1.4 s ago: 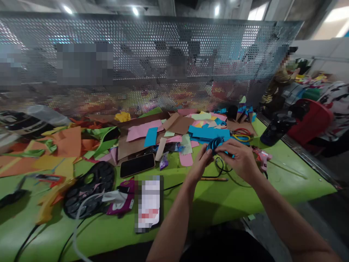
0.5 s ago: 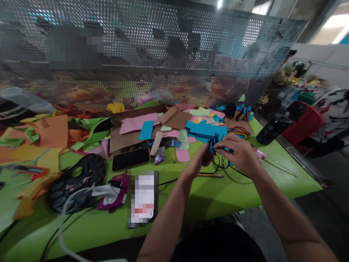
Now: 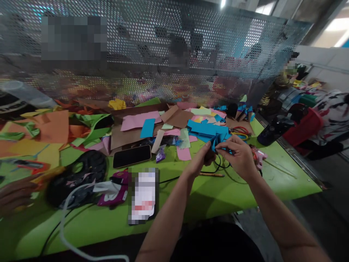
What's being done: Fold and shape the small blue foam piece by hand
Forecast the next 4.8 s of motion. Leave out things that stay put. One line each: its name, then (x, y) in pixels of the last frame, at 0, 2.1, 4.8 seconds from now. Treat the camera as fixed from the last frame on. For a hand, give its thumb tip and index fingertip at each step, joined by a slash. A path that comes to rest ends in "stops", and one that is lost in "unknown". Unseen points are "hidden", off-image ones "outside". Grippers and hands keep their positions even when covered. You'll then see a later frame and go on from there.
left hand: (211, 141)/(207, 155) (214, 146)/(216, 147) (214, 146)/(218, 147)

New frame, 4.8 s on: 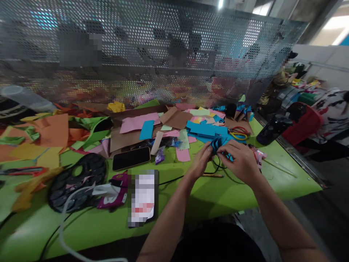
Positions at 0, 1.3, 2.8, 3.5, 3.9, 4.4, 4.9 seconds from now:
left hand: (213, 146)/(216, 147) (219, 154)/(217, 153) (211, 147)/(215, 145) stops

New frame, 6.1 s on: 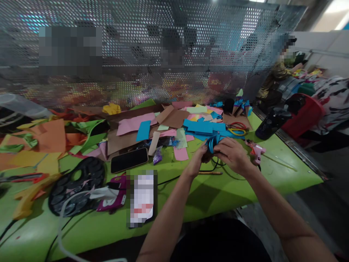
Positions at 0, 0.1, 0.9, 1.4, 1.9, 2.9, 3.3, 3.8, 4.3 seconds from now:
small folded blue foam piece: (213, 142) (213, 142) (214, 142) (215, 144) (216, 145) (223, 150) (224, 152) (221, 147) (218, 143)
left hand: (209, 145)/(215, 146) (209, 145)/(215, 147) (209, 146)/(213, 145) (211, 148)/(215, 146) (212, 148)/(216, 145) (216, 154)/(219, 150) (220, 155)/(218, 153) (213, 148)/(217, 145) (211, 148)/(215, 142)
right hand: (215, 152)/(213, 153) (215, 153)/(213, 153) (216, 151)/(214, 152) (217, 151)/(216, 153) (217, 152)/(217, 157) (228, 154)/(229, 152) (220, 153)/(219, 150) (226, 149)/(224, 141) (220, 151)/(216, 151)

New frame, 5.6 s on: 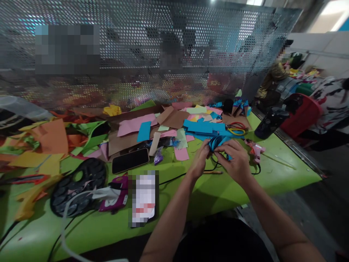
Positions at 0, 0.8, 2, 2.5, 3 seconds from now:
right hand: (217, 151)/(214, 153) (222, 148)/(220, 148) (216, 153)/(214, 152) (215, 153)/(213, 152) (214, 152)/(215, 155)

